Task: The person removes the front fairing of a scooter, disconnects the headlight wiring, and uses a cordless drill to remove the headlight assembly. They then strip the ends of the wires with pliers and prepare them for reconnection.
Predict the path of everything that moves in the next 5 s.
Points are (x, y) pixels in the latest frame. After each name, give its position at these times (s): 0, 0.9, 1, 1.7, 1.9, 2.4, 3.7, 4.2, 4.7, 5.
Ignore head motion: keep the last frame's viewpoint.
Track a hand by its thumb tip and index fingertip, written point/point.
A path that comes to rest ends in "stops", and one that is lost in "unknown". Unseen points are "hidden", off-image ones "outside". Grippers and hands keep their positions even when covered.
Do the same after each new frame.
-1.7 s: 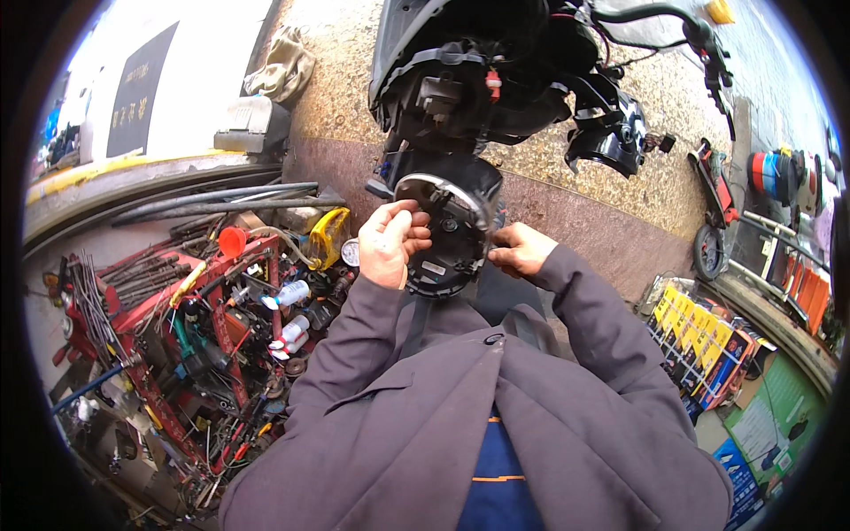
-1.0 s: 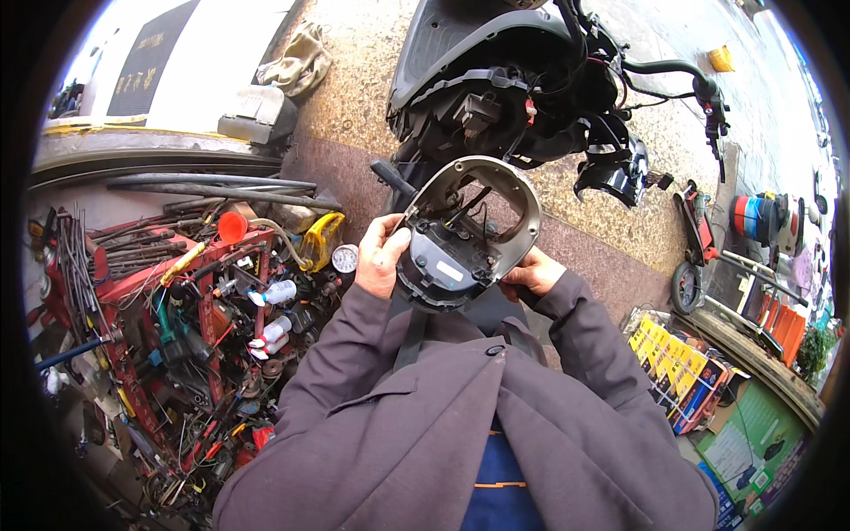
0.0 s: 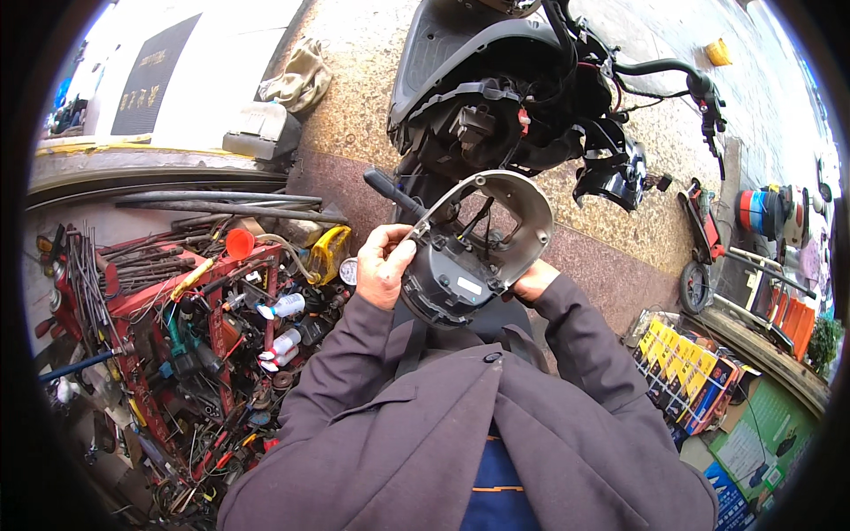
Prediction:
round scooter headlight assembly with turn signals: (462, 256) (442, 243) (442, 242) (441, 238) (440, 233) (444, 220) (427, 225) (429, 220) (479, 229) (499, 223)
left hand: (410, 244)/(412, 230) (390, 225)/(400, 217) (389, 224)/(400, 217) (400, 224)/(416, 230) (408, 224)/(423, 230) (423, 222)/(437, 233) (397, 238)/(427, 241) (397, 235)/(425, 230) (446, 233)/(463, 230) (445, 244)/(451, 246)
right hand: (501, 284)/(488, 270) (483, 277)/(478, 274) (481, 277)/(479, 275) (485, 259)/(490, 274) (490, 231)/(485, 260) (499, 198)/(485, 205) (483, 266)/(473, 242) (481, 269)/(472, 247) (509, 238)/(504, 221) (534, 211)/(526, 198)

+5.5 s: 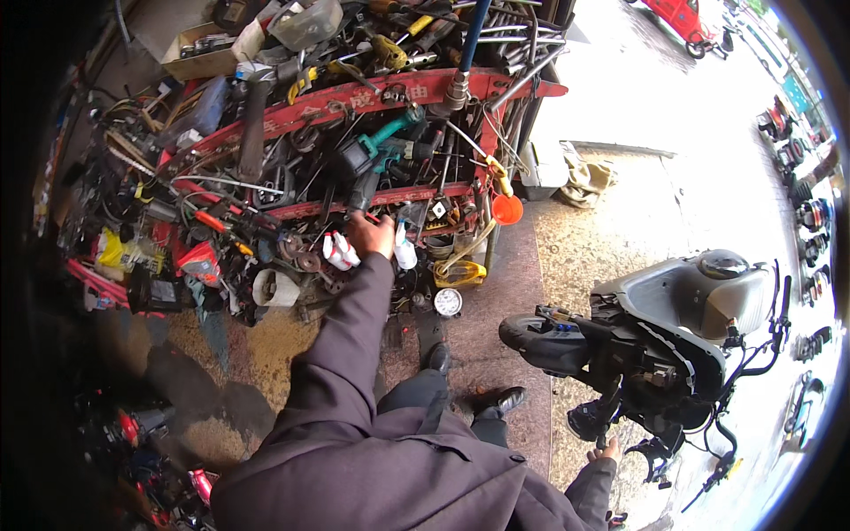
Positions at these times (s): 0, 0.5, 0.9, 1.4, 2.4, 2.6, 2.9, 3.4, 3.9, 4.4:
teal and black cordless drill: (368, 181) (363, 181) (379, 159) (368, 199) (582, 432) (613, 468) (626, 521) (611, 520) (610, 517) (601, 524)
left hand: (388, 216)/(366, 215) (370, 200)/(340, 201) (369, 183)/(349, 179) (337, 203)/(321, 202) (494, 424)/(514, 432) (530, 470)/(528, 469) (558, 423)/(553, 419) (571, 421)/(585, 400) (570, 425)/(586, 409) (578, 429)/(591, 414)
right hand: (614, 438)/(615, 440) (594, 478)/(593, 479) (555, 478)/(556, 478) (544, 451)/(541, 452) (528, 447)/(515, 395) (574, 477)/(576, 440) (600, 520)/(608, 501) (590, 522)/(587, 516) (587, 520)/(582, 517) (571, 525)/(575, 519)

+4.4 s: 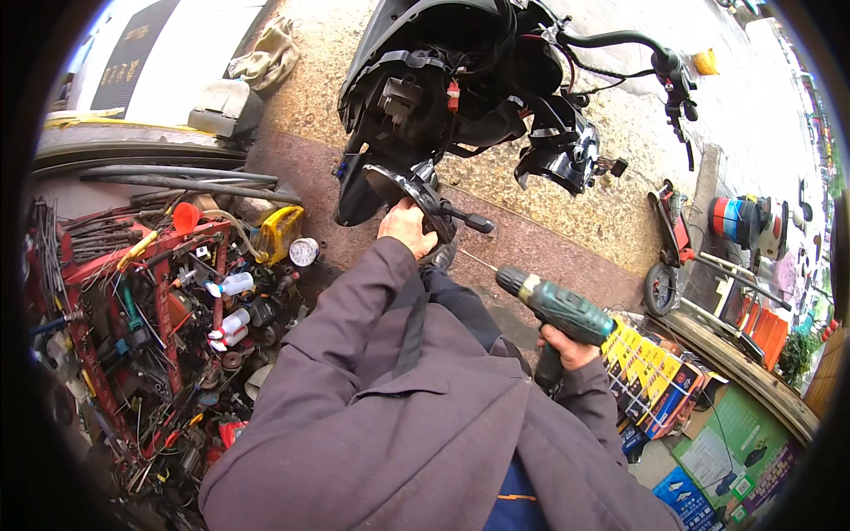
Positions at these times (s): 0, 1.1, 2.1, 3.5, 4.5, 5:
round scooter headlight assembly with turn signals: (422, 206) (417, 197) (426, 198) (443, 188) (450, 185) (450, 185)
teal and black cordless drill: (566, 312) (524, 271) (527, 273) (575, 305) (545, 275) (458, 280)
left hand: (432, 234)/(427, 206) (429, 227)/(429, 203) (435, 226)/(428, 202) (464, 209)/(456, 193) (417, 223)/(417, 231) (128, 341)/(132, 341)
right hand: (542, 332)/(547, 314) (505, 297)/(507, 268) (505, 297)/(510, 271) (552, 325)/(554, 304) (537, 307)/(528, 281) (449, 314)/(449, 292)

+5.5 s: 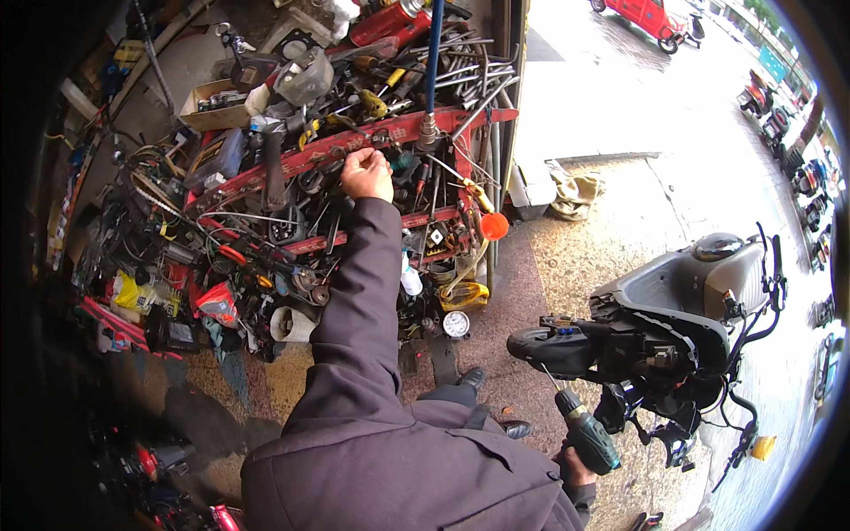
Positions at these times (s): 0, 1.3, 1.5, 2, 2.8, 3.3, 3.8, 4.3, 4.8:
round scooter headlight assembly with turn signals: (618, 405) (614, 406) (609, 403) (613, 407) (602, 432) (659, 443) (695, 420) (725, 399) (720, 383)
teal and black cordless drill: (588, 438) (577, 524) (575, 521) (582, 506) (581, 517) (647, 499) (693, 474) (710, 458) (684, 501)
left hand: (379, 150)/(374, 150) (591, 416)/(598, 383) (589, 420)/(592, 387) (602, 407)/(596, 396) (609, 403)/(608, 411) (666, 411)/(665, 424) (682, 391)/(687, 396) (715, 364)/(716, 382) (710, 346)/(712, 355)
right hand: (569, 450)/(569, 441) (568, 522)/(566, 518) (567, 519)/(564, 516) (578, 501)/(573, 497) (577, 515)/(573, 504) (641, 499)/(646, 476) (688, 476)/(691, 449) (706, 454)/(711, 433) (675, 504)/(677, 480)

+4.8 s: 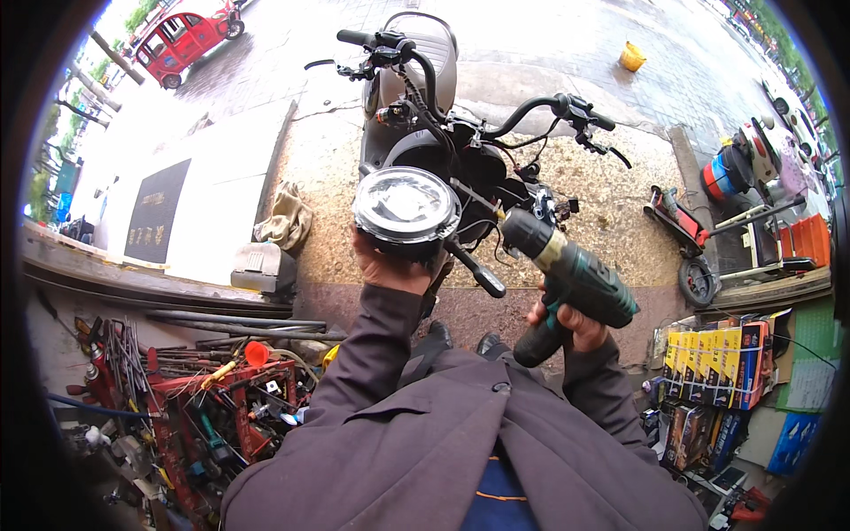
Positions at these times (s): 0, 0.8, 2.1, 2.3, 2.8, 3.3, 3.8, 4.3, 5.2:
round scooter headlight assembly with turn signals: (405, 215) (401, 217) (396, 263) (404, 277) (453, 307) (450, 280) (430, 227) stops
teal and black cordless drill: (582, 283) (569, 321) (596, 304) (581, 286) (541, 264) (580, 285) (594, 335) (585, 338) (574, 345)
left hand: (353, 223)/(393, 195) (353, 223)/(384, 195) (336, 283)/(378, 242) (350, 283)/(387, 255) (420, 300)/(453, 289) (401, 274)/(440, 255) (372, 232)/(418, 198) (373, 233)/(416, 198) (379, 234)/(412, 201)
right hand: (567, 313)/(544, 281) (546, 355)/(544, 332) (575, 339)/(562, 309) (564, 313)/(553, 289) (533, 283)/(516, 269) (573, 315)/(551, 293) (571, 368)/(566, 343) (564, 370)/(561, 345) (552, 371)/(554, 357)

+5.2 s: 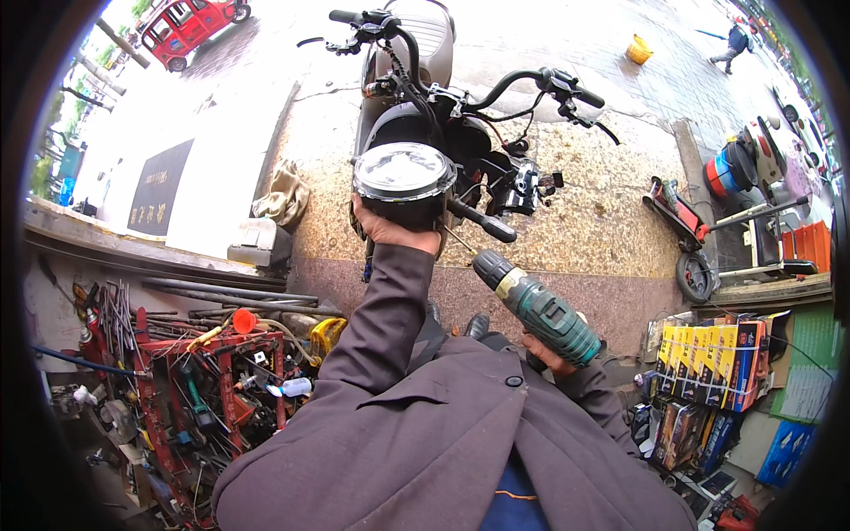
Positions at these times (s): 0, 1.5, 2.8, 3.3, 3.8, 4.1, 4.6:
round scooter headlight assembly with turn signals: (404, 183) (402, 180) (400, 183) (385, 198) (377, 212) (353, 236) (383, 251)
teal and black cordless drill: (547, 316) (550, 313) (574, 300) (595, 276) (510, 346) (480, 335) (478, 324)
left hand: (350, 192)/(386, 164) (349, 189)/(392, 157) (355, 194)/(385, 165) (341, 209)/(376, 177) (337, 209)/(374, 190) (324, 241)/(354, 223) (363, 263)/(388, 245)
right hand: (522, 342)/(526, 328) (522, 334)/(523, 318) (548, 330)/(538, 300) (576, 302)/(565, 278) (500, 357)/(512, 343) (475, 353)/(490, 340) (477, 334)/(478, 332)

